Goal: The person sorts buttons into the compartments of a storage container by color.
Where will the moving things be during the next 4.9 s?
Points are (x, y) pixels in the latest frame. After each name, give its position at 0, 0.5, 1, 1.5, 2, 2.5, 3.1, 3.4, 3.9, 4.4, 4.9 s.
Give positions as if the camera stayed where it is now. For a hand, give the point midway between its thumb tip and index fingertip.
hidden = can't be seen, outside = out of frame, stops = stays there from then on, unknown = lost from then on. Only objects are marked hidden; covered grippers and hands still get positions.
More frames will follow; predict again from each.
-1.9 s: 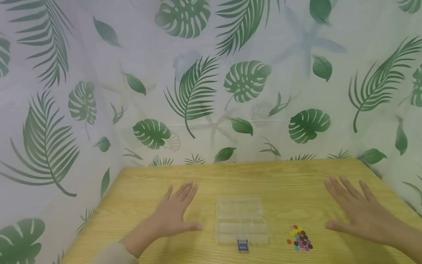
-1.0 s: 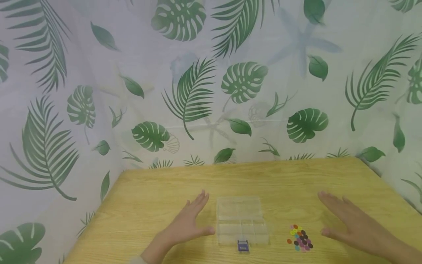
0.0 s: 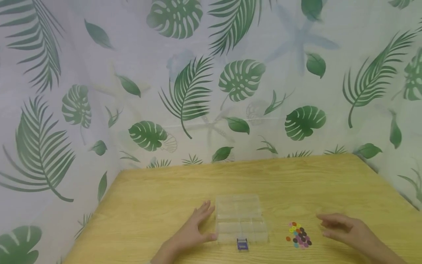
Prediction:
dark brown button: (309, 243) (309, 243) (309, 243) (309, 243) (309, 242) (308, 241) (307, 241) (307, 242) (306, 236) (299, 230) (285, 226)
right hand: (318, 215) (313, 218) (308, 226) (308, 232) (307, 233) (305, 232) (305, 232) (306, 232) (306, 227) (299, 223) (286, 219)

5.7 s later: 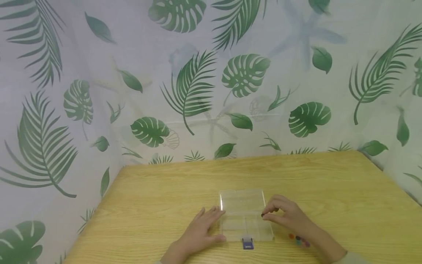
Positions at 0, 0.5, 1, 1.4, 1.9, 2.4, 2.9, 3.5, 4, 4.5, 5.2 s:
dark brown button: (262, 215) (241, 212) (234, 222) stops
right hand: (265, 210) (246, 207) (240, 206) (242, 206) (250, 209) (261, 214) (280, 221) (299, 224) (303, 227) stops

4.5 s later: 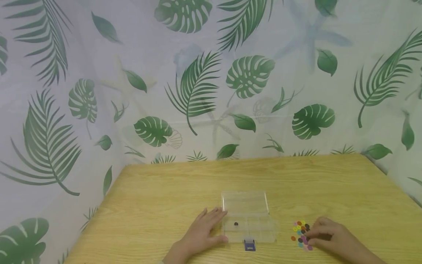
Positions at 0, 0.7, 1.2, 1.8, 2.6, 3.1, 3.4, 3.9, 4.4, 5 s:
dark brown button: (308, 238) (308, 239) (309, 236) (308, 228) (287, 217) (269, 212) (258, 213) (240, 214) (239, 215) (239, 222)
right hand: (305, 230) (304, 230) (307, 227) (308, 221) (286, 213) (270, 207) (260, 208) (244, 208) stops

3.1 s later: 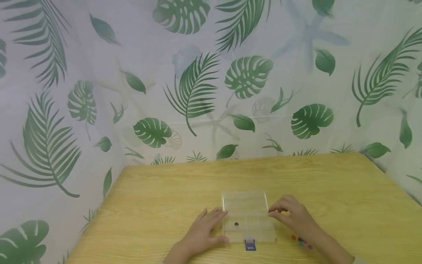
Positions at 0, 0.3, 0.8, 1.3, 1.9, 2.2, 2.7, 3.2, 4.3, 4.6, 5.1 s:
dark brown button: (269, 212) (258, 213) (240, 214) (239, 215) (239, 222) stops
right hand: (270, 207) (260, 208) (244, 208) (243, 210) (243, 211) (245, 210) (253, 213) (269, 217) (308, 232) (308, 235) (305, 236)

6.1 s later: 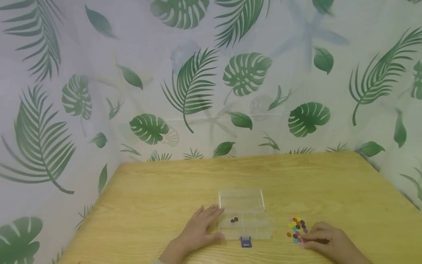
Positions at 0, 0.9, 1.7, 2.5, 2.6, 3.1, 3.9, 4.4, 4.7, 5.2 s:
purple button: (305, 241) (304, 239) (301, 234) (273, 227) (270, 227) (247, 222) (231, 232) stops
right hand: (301, 233) (302, 232) (299, 227) (275, 221) (272, 220) (250, 216) (235, 219) (243, 219) (255, 220) (276, 222)

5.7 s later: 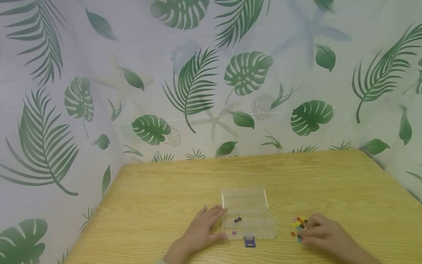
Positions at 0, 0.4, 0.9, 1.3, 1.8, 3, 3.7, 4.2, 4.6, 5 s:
pink button: hidden (305, 244) (305, 244) (304, 244) (303, 242) (301, 228) (277, 216) (254, 214) (251, 214) (252, 219)
right hand: (300, 230) (304, 235) (302, 234) (302, 235) (301, 235) (299, 223) (277, 211) (257, 207) stops

